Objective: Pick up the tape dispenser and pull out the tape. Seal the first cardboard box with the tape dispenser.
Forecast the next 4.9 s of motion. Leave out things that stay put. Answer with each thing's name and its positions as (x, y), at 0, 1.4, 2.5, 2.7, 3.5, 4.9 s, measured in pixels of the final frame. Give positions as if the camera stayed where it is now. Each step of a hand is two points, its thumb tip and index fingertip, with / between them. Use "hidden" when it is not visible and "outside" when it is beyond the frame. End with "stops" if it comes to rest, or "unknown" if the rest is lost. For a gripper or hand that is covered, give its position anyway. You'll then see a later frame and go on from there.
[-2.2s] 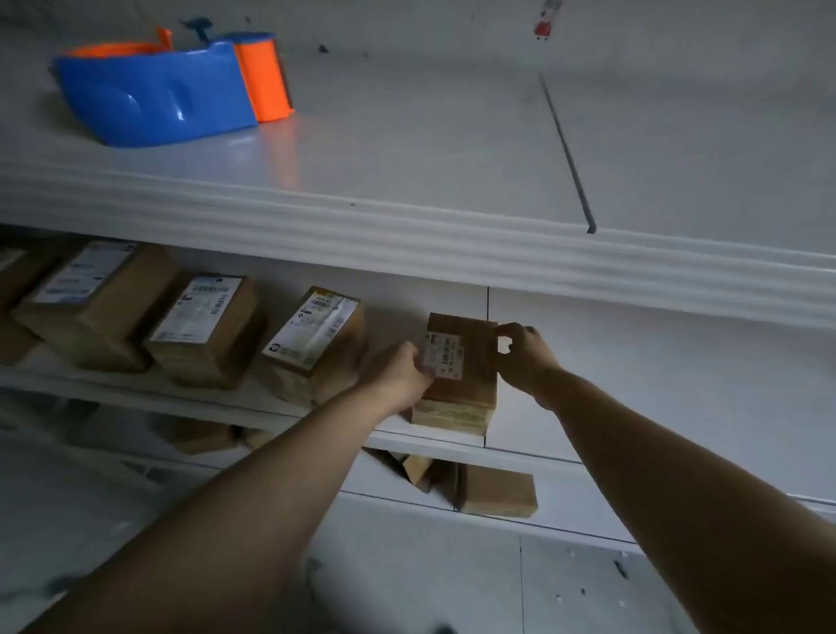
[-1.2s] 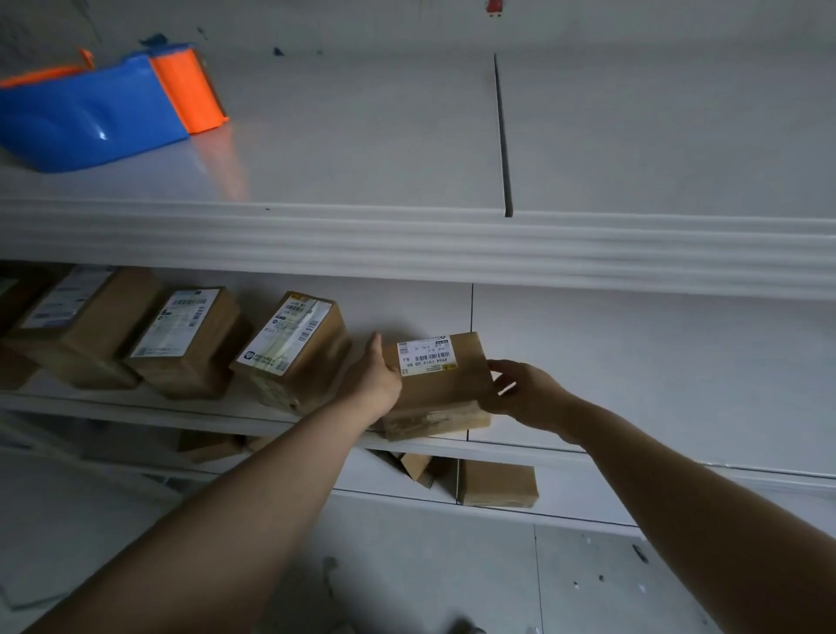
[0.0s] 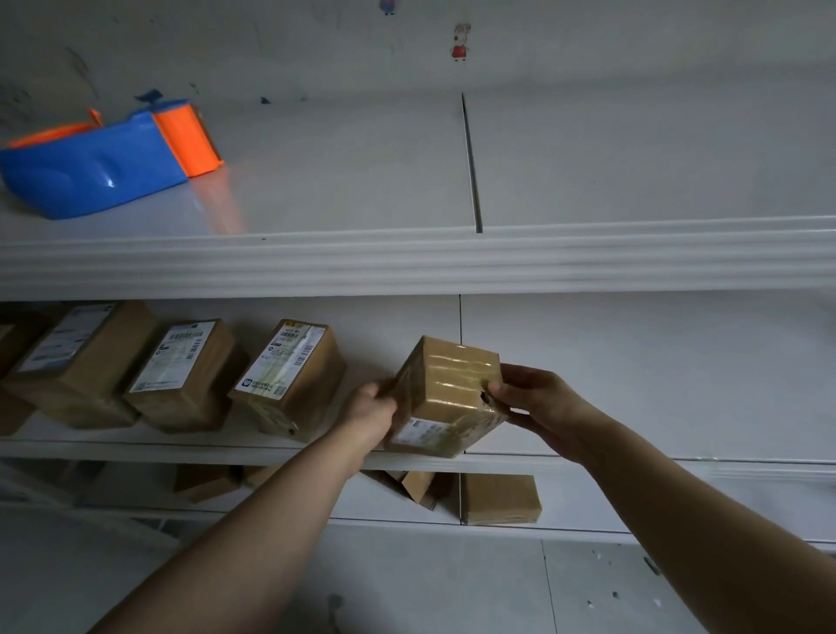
blue and orange tape dispenser: (107, 162) (107, 162) (161, 153) (183, 155) (194, 326) (344, 427)
left hand: (395, 392)/(400, 380) (406, 344)/(399, 335) (86, 176)/(68, 111) (135, 190)/(89, 134) (58, 459)/outside (302, 479)/(320, 419)
right hand: (487, 387)/(481, 373) (494, 348)/(485, 349) (196, 201)/(178, 231) (218, 203)/(200, 233) (303, 392)/(295, 385) (409, 422)/(393, 429)

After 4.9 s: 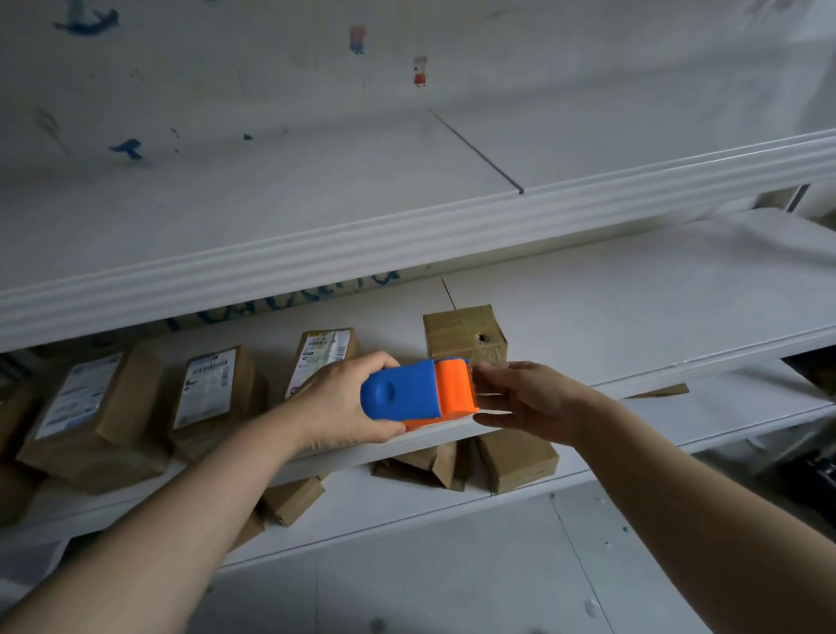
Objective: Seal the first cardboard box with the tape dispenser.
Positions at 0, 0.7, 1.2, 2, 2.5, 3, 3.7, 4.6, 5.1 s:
blue and orange tape dispenser: (411, 393) (383, 345) (390, 341) (393, 345) (396, 345) (434, 353) (395, 366) (464, 348) (490, 350)
small cardboard box with a hole: (465, 342) (465, 342) (465, 342) (465, 342) (468, 358) (503, 366) (496, 364) (508, 372) (513, 386)
left hand: (407, 429)/(405, 379) (360, 369)/(381, 320) (364, 358)/(391, 312) (369, 358)/(397, 316) (373, 359)/(398, 311) (404, 365)/(430, 305) (372, 370)/(400, 325) (438, 356)/(463, 297) (459, 355)/(490, 295)
right hand: (474, 368)/(461, 379) (519, 309)/(511, 313) (516, 312)/(512, 316) (501, 335)/(510, 327) (476, 371)/(461, 274) (510, 373)/(484, 307) (510, 379)/(487, 304) (535, 392)/(520, 321) (541, 391)/(525, 310)

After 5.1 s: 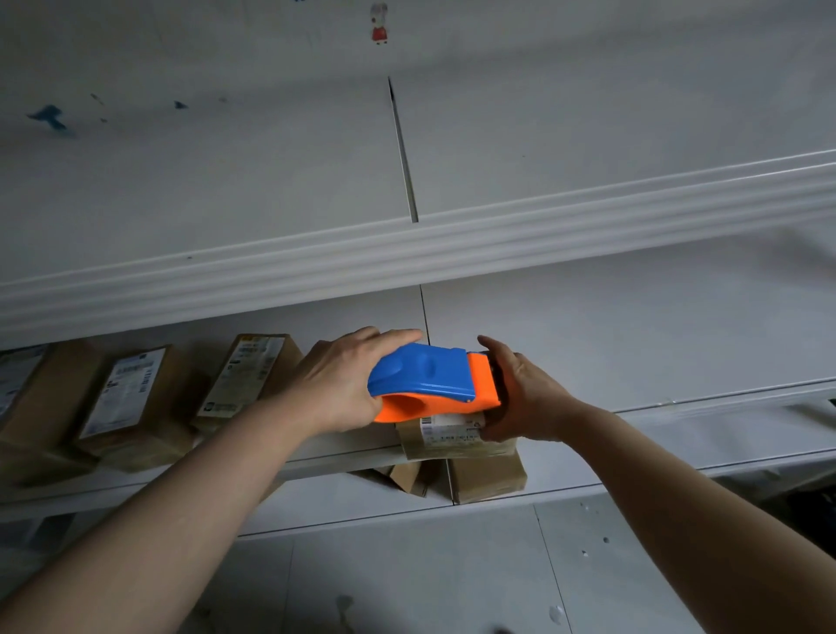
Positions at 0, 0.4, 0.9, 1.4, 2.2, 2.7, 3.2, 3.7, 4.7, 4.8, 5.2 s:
blue and orange tape dispenser: (427, 380) (314, 395) (331, 398) (335, 406) (409, 360) (340, 386) (363, 390) (350, 372) (310, 392) (322, 395) (326, 397)
small cardboard box with a hole: (455, 421) (456, 410) (452, 410) (450, 414) (461, 402) (469, 393) (461, 396) (443, 375) (442, 412) stops
left hand: (377, 393)/(422, 323) (251, 413)/(305, 348) (273, 406)/(318, 351) (276, 417)/(320, 361) (338, 372)/(386, 299) (278, 398)/(321, 340) (303, 394)/(346, 344) (289, 386)/(322, 327) (250, 396)/(295, 336) (262, 395)/(305, 337) (270, 392)/(308, 337)
right hand: (479, 435)/(478, 334) (486, 438)/(478, 341) (468, 441)/(464, 341) (434, 455)/(411, 360) (468, 418)/(474, 316) (480, 422)/(482, 322) (441, 450)/(429, 337) (439, 393)/(434, 296) (463, 437)/(462, 342) (462, 437)/(461, 342) (432, 468)/(416, 366)

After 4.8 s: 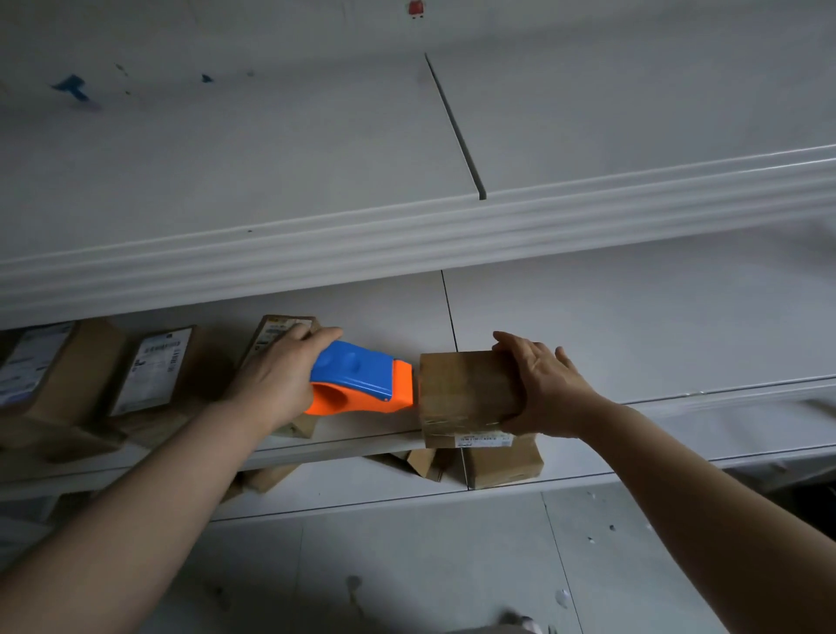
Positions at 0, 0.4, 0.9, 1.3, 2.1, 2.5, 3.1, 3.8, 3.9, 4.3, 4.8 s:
blue and orange tape dispenser: (355, 378) (360, 380) (361, 384) (431, 359) (373, 368) (375, 374) (451, 364) (340, 365) (346, 368) (367, 376) (369, 378)
left hand: (297, 376)/(338, 319) (305, 374)/(341, 320) (304, 382)/(344, 324) (363, 364)/(401, 293) (310, 371)/(350, 314) (311, 373)/(347, 314) (391, 371)/(428, 303) (285, 368)/(322, 310) (290, 366)/(325, 310) (310, 368)/(343, 311) (310, 385)/(341, 323)
right hand: (497, 422)/(495, 327) (467, 452)/(451, 351) (436, 429)/(419, 333) (491, 426)/(505, 315) (490, 414)/(497, 303) (464, 444)/(467, 330) (502, 422)/(515, 331) (502, 429)/(507, 327) (502, 429)/(505, 327) (463, 453)/(462, 338) (451, 405)/(443, 312)

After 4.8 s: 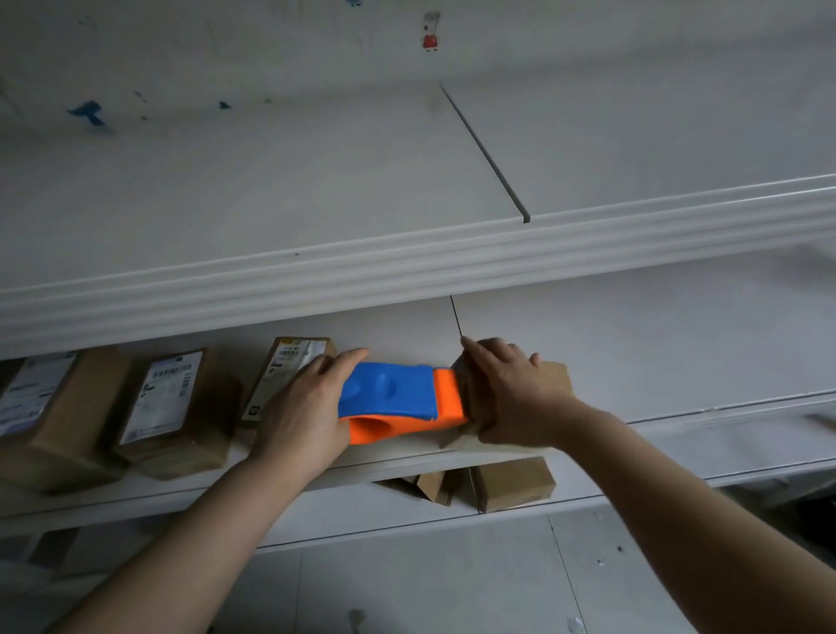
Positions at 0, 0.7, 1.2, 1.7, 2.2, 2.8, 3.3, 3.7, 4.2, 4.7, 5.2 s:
blue and orange tape dispenser: (393, 400) (409, 380) (398, 399) (427, 401) (485, 399) (370, 395) (382, 406) (388, 388) (463, 370) (391, 380) (417, 397)
small cardboard box with a hole: (499, 403) (527, 407) (523, 409) (529, 406) (503, 440) (499, 417) (497, 414) (484, 396) (511, 420) (524, 407) (523, 404)
left hand: (333, 408)/(364, 345) (342, 390)/(380, 326) (340, 398)/(374, 341) (363, 400)/(399, 346) (430, 384)/(459, 320) (316, 396)/(346, 342) (326, 404)/(354, 349) (335, 408)/(352, 341) (396, 372)/(420, 312) (335, 391)/(361, 345) (366, 400)/(389, 346)
right hand: (475, 426)/(463, 332) (542, 440)/(543, 333) (537, 438)/(537, 335) (508, 414)/(496, 321) (522, 446)/(535, 336) (522, 441)/(524, 339) (475, 469)/(464, 365) (474, 422)/(476, 321) (517, 434)/(521, 326) (538, 442)/(544, 336) (503, 460)/(505, 336)

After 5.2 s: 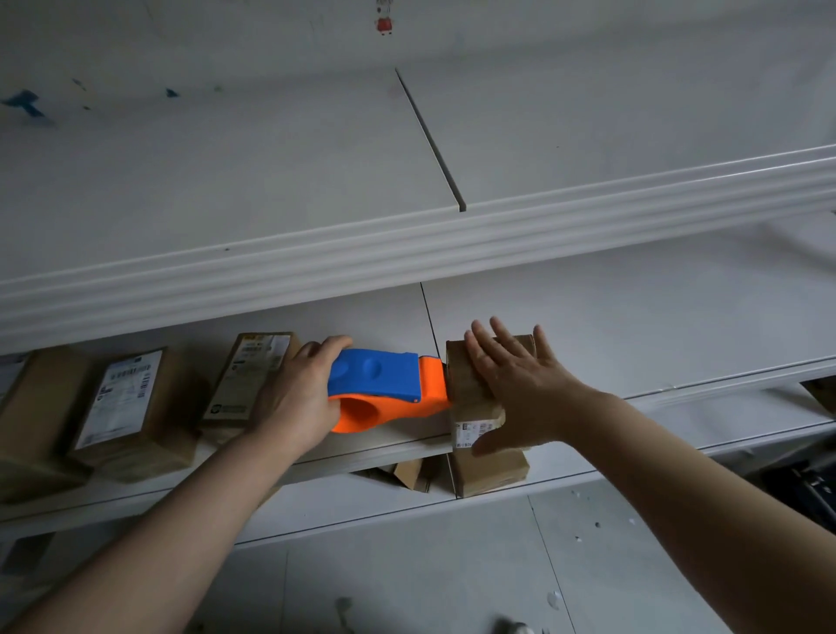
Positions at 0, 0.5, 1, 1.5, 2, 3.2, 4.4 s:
blue and orange tape dispenser: (380, 388) (393, 387) (458, 372) (346, 368) (370, 388) (366, 370) (414, 384)
small cardboard box with a hole: (483, 391) (488, 394) (481, 409) (482, 400) (477, 402) (470, 397) (521, 392)
left hand: (328, 393)/(350, 338) (339, 391)/(364, 331) (406, 374)/(430, 313) (290, 372)/(323, 311) (311, 383)/(342, 333) (304, 381)/(359, 315) (356, 385)/(401, 331)
right hand: (464, 446)/(465, 324) (479, 418)/(457, 322) (504, 433)/(519, 342) (510, 427)/(510, 330) (469, 452)/(466, 338) (469, 426)/(455, 334) (507, 441)/(507, 320)

